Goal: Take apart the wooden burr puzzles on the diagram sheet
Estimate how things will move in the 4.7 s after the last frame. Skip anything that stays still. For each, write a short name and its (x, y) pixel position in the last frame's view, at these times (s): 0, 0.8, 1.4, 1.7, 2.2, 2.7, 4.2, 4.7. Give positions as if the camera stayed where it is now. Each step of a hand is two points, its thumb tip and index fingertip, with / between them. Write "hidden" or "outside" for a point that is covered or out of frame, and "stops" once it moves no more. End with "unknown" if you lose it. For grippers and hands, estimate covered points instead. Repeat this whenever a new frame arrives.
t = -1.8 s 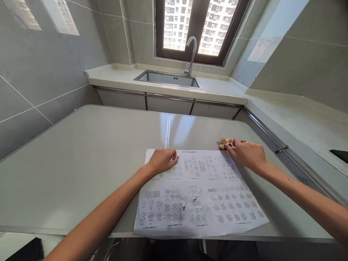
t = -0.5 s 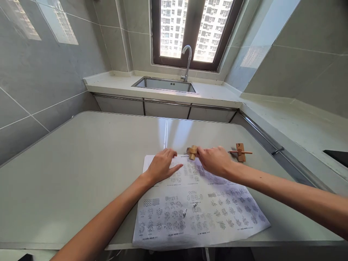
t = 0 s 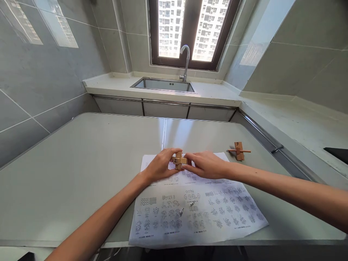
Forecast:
small light wooden burr puzzle: (179, 160) (181, 162) (190, 158) (190, 163) (189, 164) (181, 154) (179, 152) (184, 155)
left hand: (181, 168)/(182, 153) (189, 178)/(185, 159) (199, 176)/(195, 156) (199, 177)/(199, 165) (197, 174)/(194, 165) (180, 148)/(182, 157) (177, 146)/(177, 151) (181, 147)/(182, 154)
right hand: (184, 165)/(189, 166) (189, 162)/(193, 161) (196, 162)/(196, 156) (200, 165)/(185, 156) (198, 167)/(188, 160) (183, 160)/(182, 147) (182, 165)/(184, 153) (189, 155)/(186, 155)

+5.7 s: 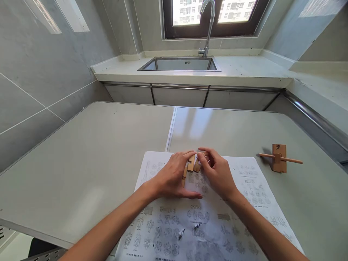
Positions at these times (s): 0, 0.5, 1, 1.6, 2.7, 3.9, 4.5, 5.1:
small light wooden burr puzzle: (191, 166) (192, 167) (194, 168) (193, 169) (189, 174) hidden (155, 156) (155, 156)
brown wooden slat puzzle: (279, 158) (279, 158) (279, 158) (279, 158) (279, 158) (279, 158) (279, 158) (270, 150)
left hand: (200, 199)/(199, 154) (200, 186)/(200, 156) (197, 179)/(201, 157) (198, 178)/(203, 159) (198, 179)/(201, 162) (165, 151)/(170, 150) (180, 160)/(185, 162) (180, 161)/(185, 163)
right hand: (199, 154)/(198, 152) (196, 157)/(193, 158) (195, 160)/(195, 156) (194, 161)/(195, 157) (197, 159)/(196, 157) (231, 147)/(223, 149) (277, 137)/(259, 148) (268, 143)/(267, 153)

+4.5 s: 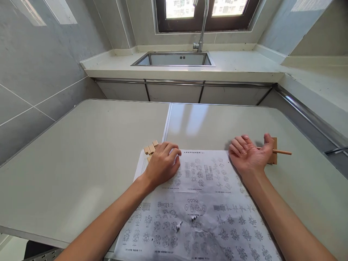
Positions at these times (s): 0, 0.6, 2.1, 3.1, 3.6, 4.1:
brown wooden slat puzzle: (273, 151) (262, 143) (187, 162) (186, 162) (186, 162) (190, 158)
left hand: (176, 157)/(181, 158) (176, 157)/(181, 160) (195, 180)/(189, 146) (197, 180)/(190, 147) (191, 175)/(189, 146) (200, 176)/(188, 146)
right hand: (268, 131)/(251, 142) (260, 136)/(259, 146) (198, 158)/(190, 175) (197, 158)/(193, 176) (198, 157)/(200, 163) (201, 151)/(203, 163)

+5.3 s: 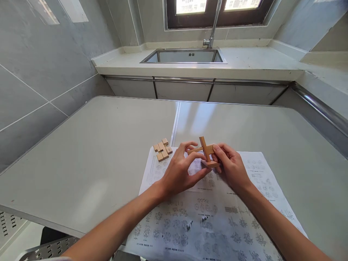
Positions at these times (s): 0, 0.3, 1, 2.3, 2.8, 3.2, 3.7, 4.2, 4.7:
brown wooden slat puzzle: (207, 152) (207, 152) (206, 153) (205, 153) (207, 152) (210, 152) (213, 156) (213, 157) (219, 154)
brown notched wooden slat: (212, 165) (213, 167) (208, 174) stops
left hand: (209, 170)/(206, 161) (211, 173)/(207, 160) (198, 168)/(206, 162) (199, 162)/(205, 162) (200, 163)/(208, 163) (201, 163)/(209, 165) (201, 163)/(209, 167) stops
right hand: (214, 146)/(215, 158) (215, 146)/(216, 158) (213, 146)/(212, 158) (213, 147)/(211, 157) (205, 155)/(205, 160) (207, 154)/(204, 158) (219, 150)/(206, 159) (223, 146)/(200, 160) (221, 150)/(207, 158)

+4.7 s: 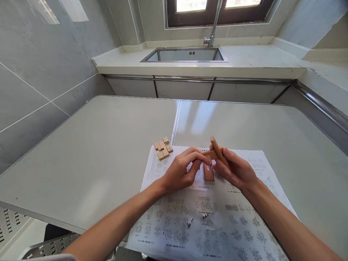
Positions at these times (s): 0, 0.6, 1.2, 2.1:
brown wooden slat puzzle: (219, 152) (234, 143) (224, 149) (213, 162)
brown notched wooden slat: (210, 154) (211, 150) (206, 154) (202, 159)
left hand: (202, 161)/(209, 167) (199, 157)/(207, 162) (198, 162)/(204, 165) (199, 171)/(202, 169)
right hand: (222, 148)/(208, 156) (232, 139)/(224, 141) (221, 141)/(223, 154) (210, 147)/(209, 150)

